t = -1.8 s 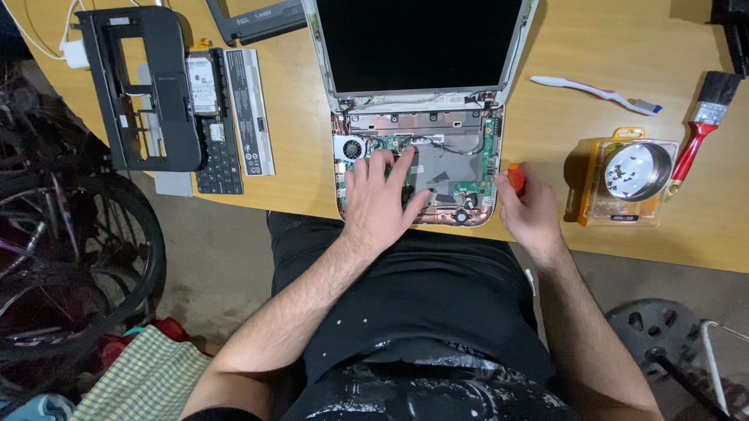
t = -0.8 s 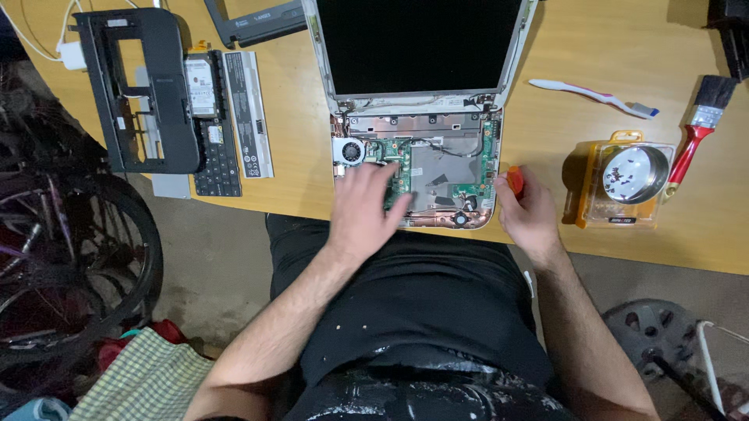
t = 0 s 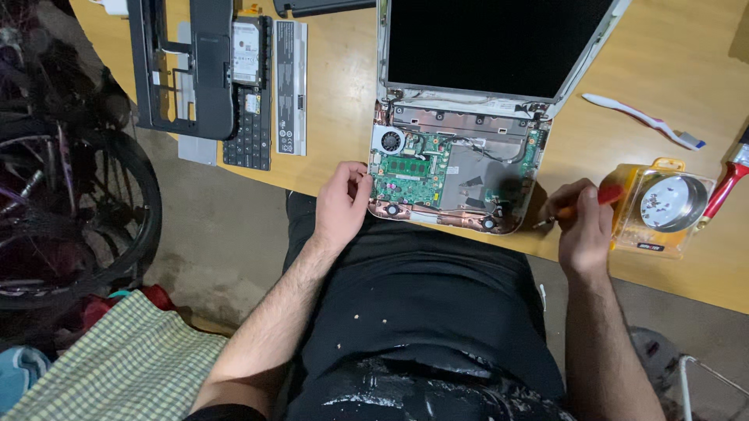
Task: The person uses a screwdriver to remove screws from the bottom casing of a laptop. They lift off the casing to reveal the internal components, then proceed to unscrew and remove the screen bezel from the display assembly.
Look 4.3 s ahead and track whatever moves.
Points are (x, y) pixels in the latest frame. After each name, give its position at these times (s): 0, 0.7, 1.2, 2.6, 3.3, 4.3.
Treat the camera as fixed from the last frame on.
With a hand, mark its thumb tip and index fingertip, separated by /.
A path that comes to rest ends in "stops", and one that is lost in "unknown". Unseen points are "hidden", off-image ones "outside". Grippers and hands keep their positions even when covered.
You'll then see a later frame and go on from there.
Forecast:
small orange-handled screwdriver: (577, 208) (479, 192) (486, 191) (482, 191) (466, 175) (464, 175)
left hand: (367, 178)/(363, 173) (367, 179)/(364, 174) (377, 184)/(365, 174) (383, 167)/(364, 170) (388, 162)/(367, 168) (382, 166)/(364, 164)
right hand: (593, 182)/(555, 204) (454, 190)/(460, 176) (466, 186)/(468, 176) (460, 189)/(466, 177) (435, 169)/(444, 167) (436, 171)/(448, 170)

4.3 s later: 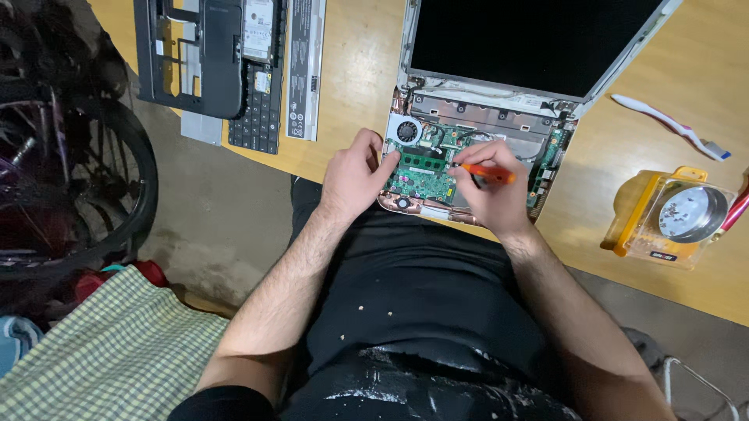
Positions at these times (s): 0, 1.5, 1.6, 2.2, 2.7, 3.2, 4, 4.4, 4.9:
small orange-handled screwdriver: (482, 172) (475, 153) (480, 160) (503, 216) (508, 208) (501, 211) (517, 208) (493, 206) (498, 210)
green RAM module: (423, 163) (423, 156) (423, 158) (442, 187) (460, 200) (455, 188) (459, 187) (418, 176) (274, 126)
left hand: (397, 157)/(378, 153) (399, 157)/(401, 153) (399, 157)/(402, 152) (421, 192)/(422, 171) (448, 212)/(448, 208) (449, 195)/(450, 192) (441, 190)/(443, 191) (399, 176)/(395, 172) (273, 144)/(262, 138)
right hand: (454, 165)/(467, 165) (448, 160)/(448, 158) (448, 162)/(449, 160) (468, 206)/(474, 189) (476, 192)/(473, 196) (464, 198)/(461, 200) (484, 183)/(476, 193) (461, 193)/(461, 192) (465, 198)/(465, 196)

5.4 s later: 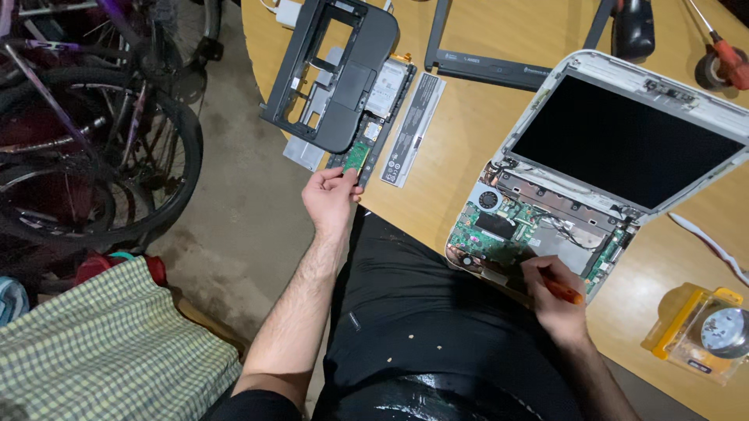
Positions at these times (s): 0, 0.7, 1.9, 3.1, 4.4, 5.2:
opened white laptop: (565, 189) (565, 189) (544, 241) (525, 263) stops
small orange-handled screwdriver: (557, 289) (582, 302) (627, 351) (653, 336) (615, 143) (614, 147)
left hand: (352, 169)/(344, 172) (451, 216)/(452, 201) (453, 261)/(457, 238) (508, 197)/(498, 179) (573, 170)/(577, 165) (576, 168)/(577, 166)
right hand: (527, 267)/(525, 271) (561, 267)/(552, 261) (599, 312)/(589, 305) (626, 326)/(612, 330) (591, 156)/(607, 141) (589, 160)/(603, 144)

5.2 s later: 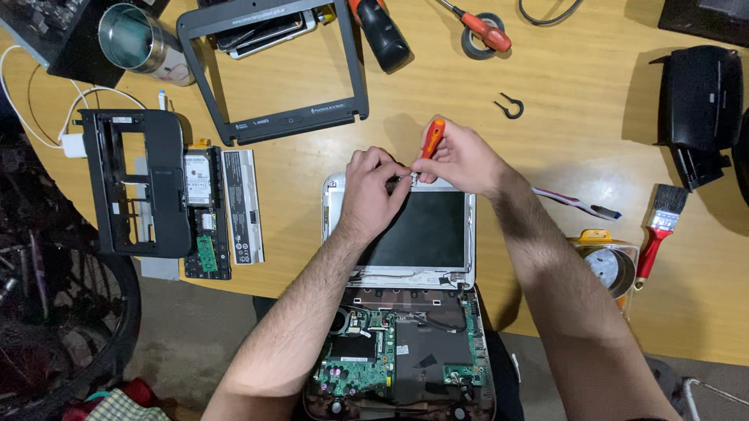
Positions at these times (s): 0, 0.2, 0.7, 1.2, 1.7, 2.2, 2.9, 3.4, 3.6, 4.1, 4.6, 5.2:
small orange-handled screwdriver: (429, 146) (429, 147) (428, 148) (431, 144) (434, 145) (430, 148) (432, 145) (512, 142) (539, 212) (518, 188) (506, 189) (489, 175)
left hand: (408, 179)/(407, 177) (408, 179)/(406, 177) (407, 179)/(406, 177) (411, 183)/(406, 177) (404, 182)/(406, 176) (405, 180)/(404, 177) (404, 182)/(407, 176) (361, 181)/(369, 168) (322, 219)/(321, 207) (327, 250)/(323, 227) (326, 248)/(323, 224) (325, 267)/(320, 224)
right hand: (414, 167)/(420, 147) (414, 169)/(420, 148) (414, 168)/(418, 149) (415, 164)/(422, 145) (417, 165)/(423, 144) (414, 169)/(420, 149) (416, 165)/(422, 146) (484, 151)/(497, 140) (522, 206)/(524, 203) (502, 185)/(509, 182) (489, 189)/(496, 184) (475, 179)/(488, 175)

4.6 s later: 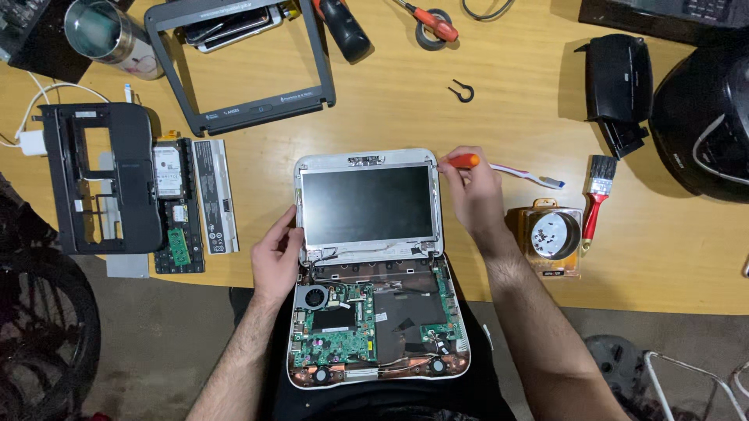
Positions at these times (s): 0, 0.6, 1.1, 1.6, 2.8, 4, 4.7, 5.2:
opened white laptop: (373, 262) (374, 263) (373, 270) (375, 282) stops
small orange-handled screwdriver: (460, 161) (444, 151) (488, 189) (464, 258) (471, 267) (471, 261) (469, 262) (464, 257)
left hand: (297, 233)/(294, 210) (297, 246)/(290, 205) (295, 253)/(288, 221) (300, 265)/(298, 236) (306, 260)/(303, 230) stops
right hand: (445, 163)/(451, 157) (432, 154)/(443, 151) (476, 186)/(475, 189) (445, 263)/(455, 266) (458, 266)/(460, 259) (455, 261)/(462, 252) (457, 259)/(470, 257) (465, 254)/(468, 255)

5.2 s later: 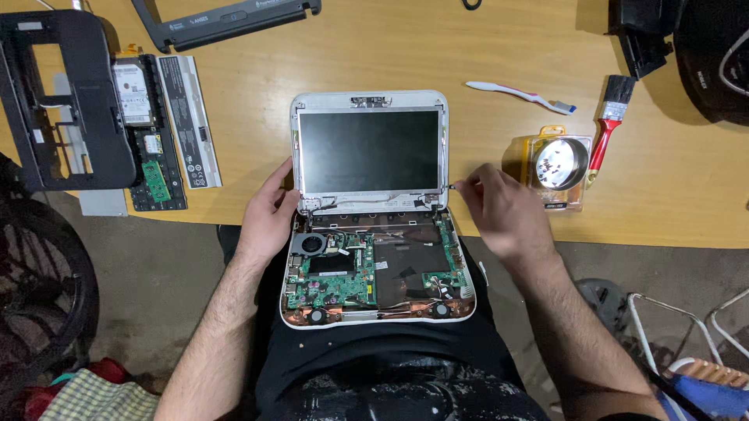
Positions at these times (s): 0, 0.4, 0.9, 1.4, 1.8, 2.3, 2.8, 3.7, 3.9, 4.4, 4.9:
small orange-handled screwdriver: (467, 187) (461, 187) (462, 184) (462, 181) (465, 186) (458, 186) (461, 187) (476, 188) (482, 193) stops
right hand: (468, 183)/(472, 185) (460, 191)/(450, 173) (452, 188)/(437, 170) (456, 182)/(455, 161) (455, 182)/(461, 162) (461, 179)/(463, 168) (459, 186)/(450, 167) (471, 192)/(466, 177) (474, 196)/(474, 183) (471, 197)/(468, 187) (473, 196)/(470, 188)

